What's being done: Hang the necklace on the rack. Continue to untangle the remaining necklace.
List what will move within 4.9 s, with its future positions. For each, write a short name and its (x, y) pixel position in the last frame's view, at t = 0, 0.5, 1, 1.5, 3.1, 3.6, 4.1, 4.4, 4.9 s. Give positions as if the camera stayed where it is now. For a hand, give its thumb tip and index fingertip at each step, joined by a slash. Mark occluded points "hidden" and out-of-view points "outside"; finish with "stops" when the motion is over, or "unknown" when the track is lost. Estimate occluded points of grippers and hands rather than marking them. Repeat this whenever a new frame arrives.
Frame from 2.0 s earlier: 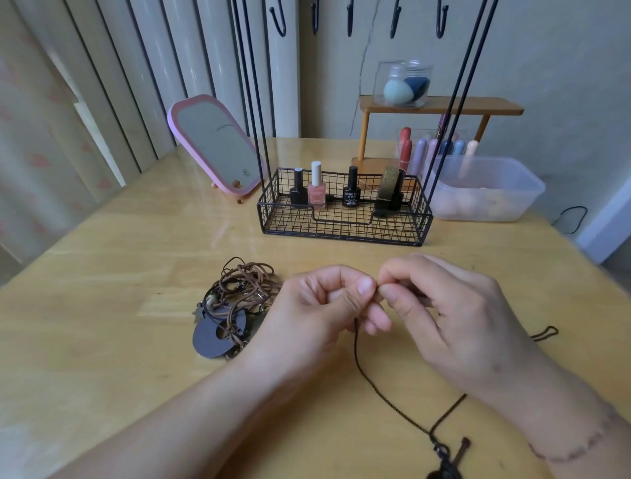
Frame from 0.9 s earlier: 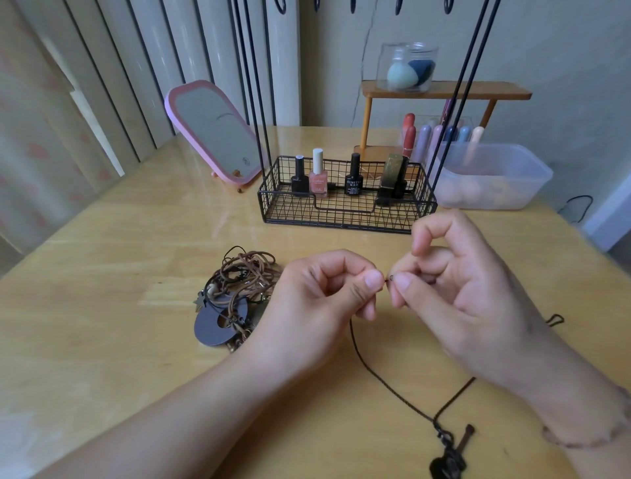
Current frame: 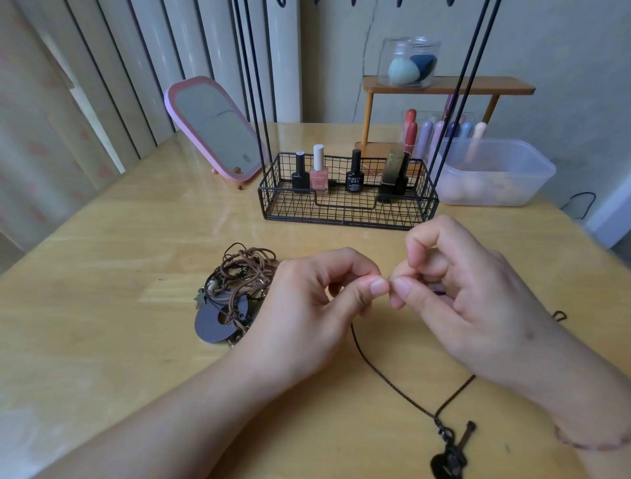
black cord necklace with dark pendant: hidden hidden hidden hidden hidden (578, 310) (464, 268) stops
tangled bunch of pendant necklaces: (235, 293) (235, 293) (235, 293) (235, 293) (235, 293) (235, 293) (235, 293) (235, 293) (251, 285)
right hand: (397, 280)/(414, 267) (382, 281)/(377, 276) unknown

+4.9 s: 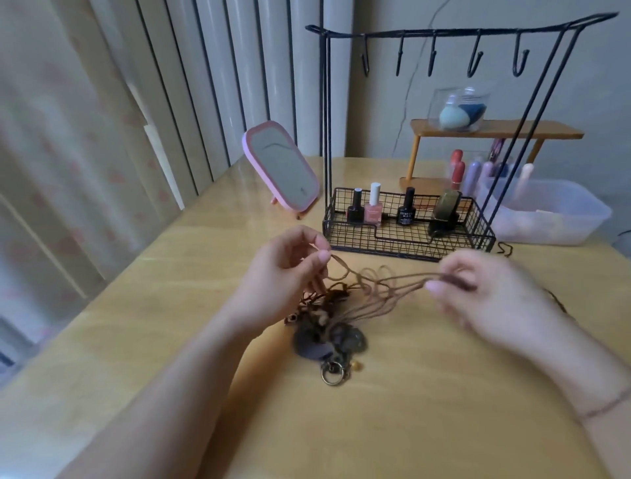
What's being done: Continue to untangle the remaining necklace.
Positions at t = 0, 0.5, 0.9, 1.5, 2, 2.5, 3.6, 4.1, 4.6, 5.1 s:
tangled bunch of pendant necklaces: (335, 311) (375, 313) (372, 310) (367, 289) (369, 310) (359, 316) (397, 332) (398, 335) (389, 317) (404, 322)
left hand: (323, 252)/(324, 257) (301, 251)/(305, 243) (335, 317)/(367, 301) (303, 254)/(315, 261) (260, 203)/(310, 252) (268, 217)/(352, 224) (393, 289)/(389, 302) (386, 291)/(392, 314) (317, 254)/(306, 266) (332, 261)/(316, 280)
right hand: (421, 286)/(438, 288) (424, 299)/(422, 278) (372, 342)/(371, 311) unknown

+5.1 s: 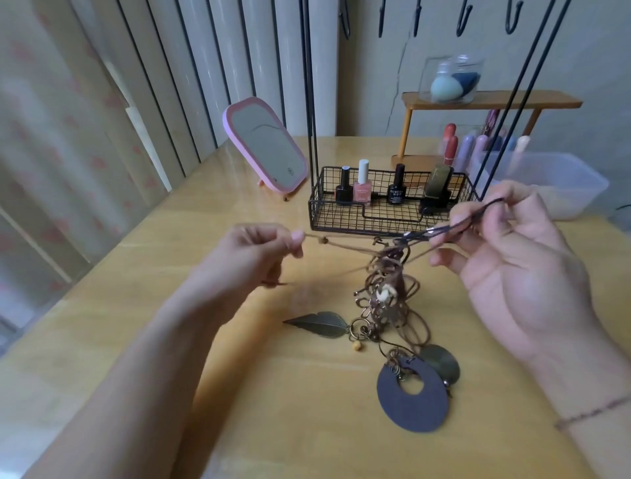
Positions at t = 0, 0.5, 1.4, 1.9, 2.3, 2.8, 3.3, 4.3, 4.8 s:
tangled bunch of pendant necklaces: (386, 301) (406, 325) (372, 323) (343, 338) (341, 334) (316, 318) (306, 307) hidden hidden
left hand: (314, 241)/(298, 261) (395, 314)/(395, 295) (275, 203)/(262, 227) (327, 281)/(320, 270) (313, 301)/(329, 302) (299, 218)/(300, 217) (299, 242)/(313, 170) unknown
right hand: (483, 212)/(491, 208) (433, 231)/(413, 230) (421, 275)/(393, 283) (377, 328)/(360, 315) (480, 204)/(476, 214) (334, 366)/(322, 330) (381, 276)/(409, 194) unknown

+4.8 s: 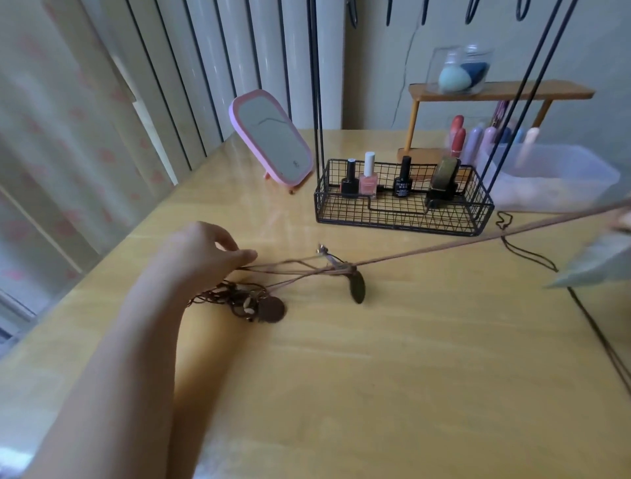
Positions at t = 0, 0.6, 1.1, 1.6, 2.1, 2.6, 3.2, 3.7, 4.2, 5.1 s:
tangled bunch of pendant necklaces: hidden hidden (296, 291) (291, 285) (278, 279) (326, 288) (338, 291) (365, 287) (357, 299) (352, 297)

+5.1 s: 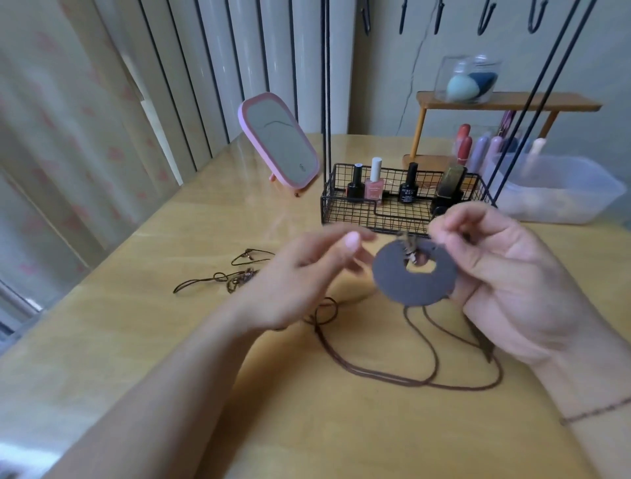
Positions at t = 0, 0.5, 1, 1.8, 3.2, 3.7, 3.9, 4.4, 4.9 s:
tangled bunch of pendant necklaces: (360, 301) (291, 301) (333, 302) (427, 326) (402, 301) (386, 300) (405, 317) (380, 316) (372, 313)
left hand: (357, 242)/(372, 249) (324, 247)/(320, 263) (346, 227)/(356, 259) (412, 303)/(406, 300) (363, 261)/(352, 256) (322, 230)/(310, 250) (389, 266)/(395, 258) (367, 263)/(368, 277) (378, 263)/(371, 274)

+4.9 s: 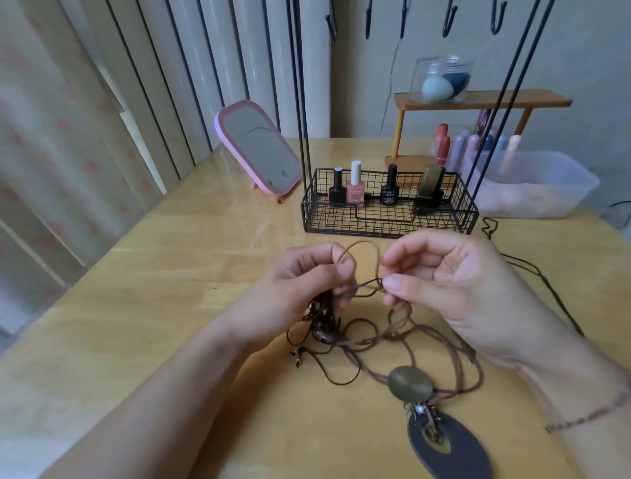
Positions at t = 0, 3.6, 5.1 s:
tangled bunch of pendant necklaces: (350, 321) (336, 294) (370, 295)
left hand: (354, 269)/(348, 280) (265, 200)/(277, 213) (366, 274)/(362, 281)
right hand: (381, 287)/(381, 267) (519, 124)/(478, 155) (445, 176)/(426, 179)

